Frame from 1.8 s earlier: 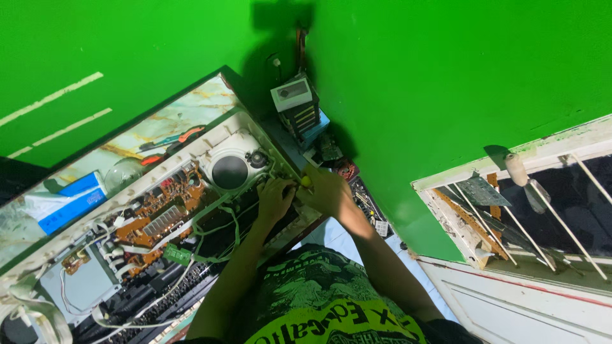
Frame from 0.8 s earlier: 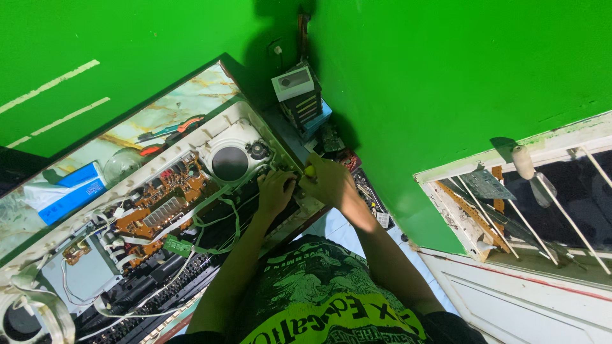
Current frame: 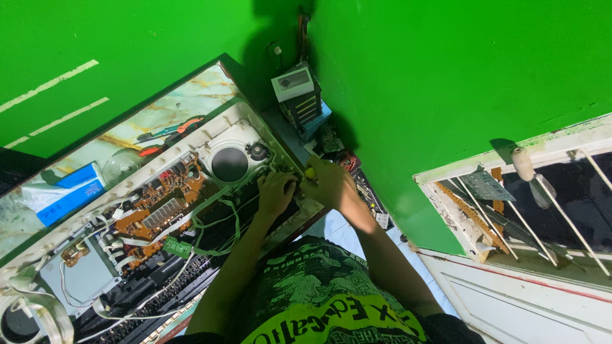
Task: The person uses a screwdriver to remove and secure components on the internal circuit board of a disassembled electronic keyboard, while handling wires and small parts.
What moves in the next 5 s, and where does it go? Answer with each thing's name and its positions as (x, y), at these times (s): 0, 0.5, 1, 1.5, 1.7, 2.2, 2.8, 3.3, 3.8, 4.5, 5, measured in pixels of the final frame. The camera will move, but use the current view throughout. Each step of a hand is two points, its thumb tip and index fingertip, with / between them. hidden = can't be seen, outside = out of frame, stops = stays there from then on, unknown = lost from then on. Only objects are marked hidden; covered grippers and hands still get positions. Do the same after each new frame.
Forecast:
red screwdriver with yellow cap: (309, 174) (309, 175) (308, 175) (302, 185) (301, 188) (299, 177) (298, 172) (304, 177) hidden hidden hidden
left hand: (294, 184)/(294, 179) (294, 185)/(294, 180) (295, 184)/(294, 181) (297, 187)/(299, 179) (296, 188)/(300, 181) (295, 188)/(297, 187) (297, 185)/(299, 181) (298, 187)/(298, 182) (300, 189)/(302, 184) (300, 188)/(300, 184) (301, 196)/(297, 182)
right hand: (305, 179)/(311, 171) (305, 178)/(311, 172) (304, 182)/(309, 169) (298, 190)/(303, 181) (296, 193)/(300, 178) (295, 184)/(301, 172) (293, 179)/(302, 169) (301, 184)/(307, 176) (305, 182)/(315, 182) (300, 180)/(305, 175) (295, 186)/(289, 172)

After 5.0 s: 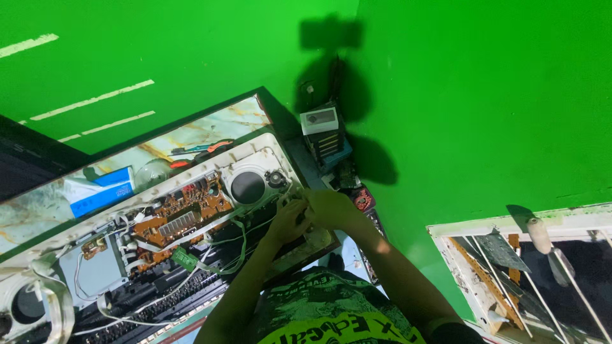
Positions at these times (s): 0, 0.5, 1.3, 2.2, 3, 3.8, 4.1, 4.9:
right hand: (307, 209)/(303, 195) (306, 209)/(304, 194) (298, 205)/(303, 196) (299, 204)/(304, 195) (296, 202)/(299, 185) (303, 205)/(301, 191) (306, 205)/(306, 187) (308, 212)/(297, 194)

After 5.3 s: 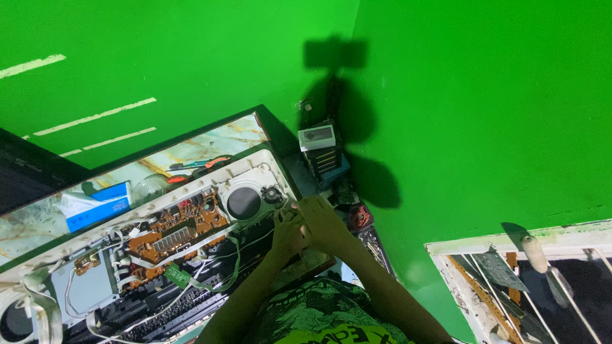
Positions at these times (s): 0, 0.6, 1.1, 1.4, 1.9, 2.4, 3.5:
red screwdriver with yellow cap: hidden (296, 216) (299, 214) (302, 211) (304, 211) (314, 228) (309, 217)
left hand: (315, 237)/(306, 218) (306, 233)/(302, 221) (311, 233)/(306, 219) (311, 229)/(307, 215) (315, 236)/(307, 218) (313, 233)/(308, 229) (271, 220)/(270, 218)
right hand: (304, 226)/(294, 205) (302, 225)/(289, 208) (303, 224)/(291, 206) (305, 221)/(296, 201) (306, 219)/(300, 203) (314, 237)/(312, 217) (328, 216)/(332, 210)

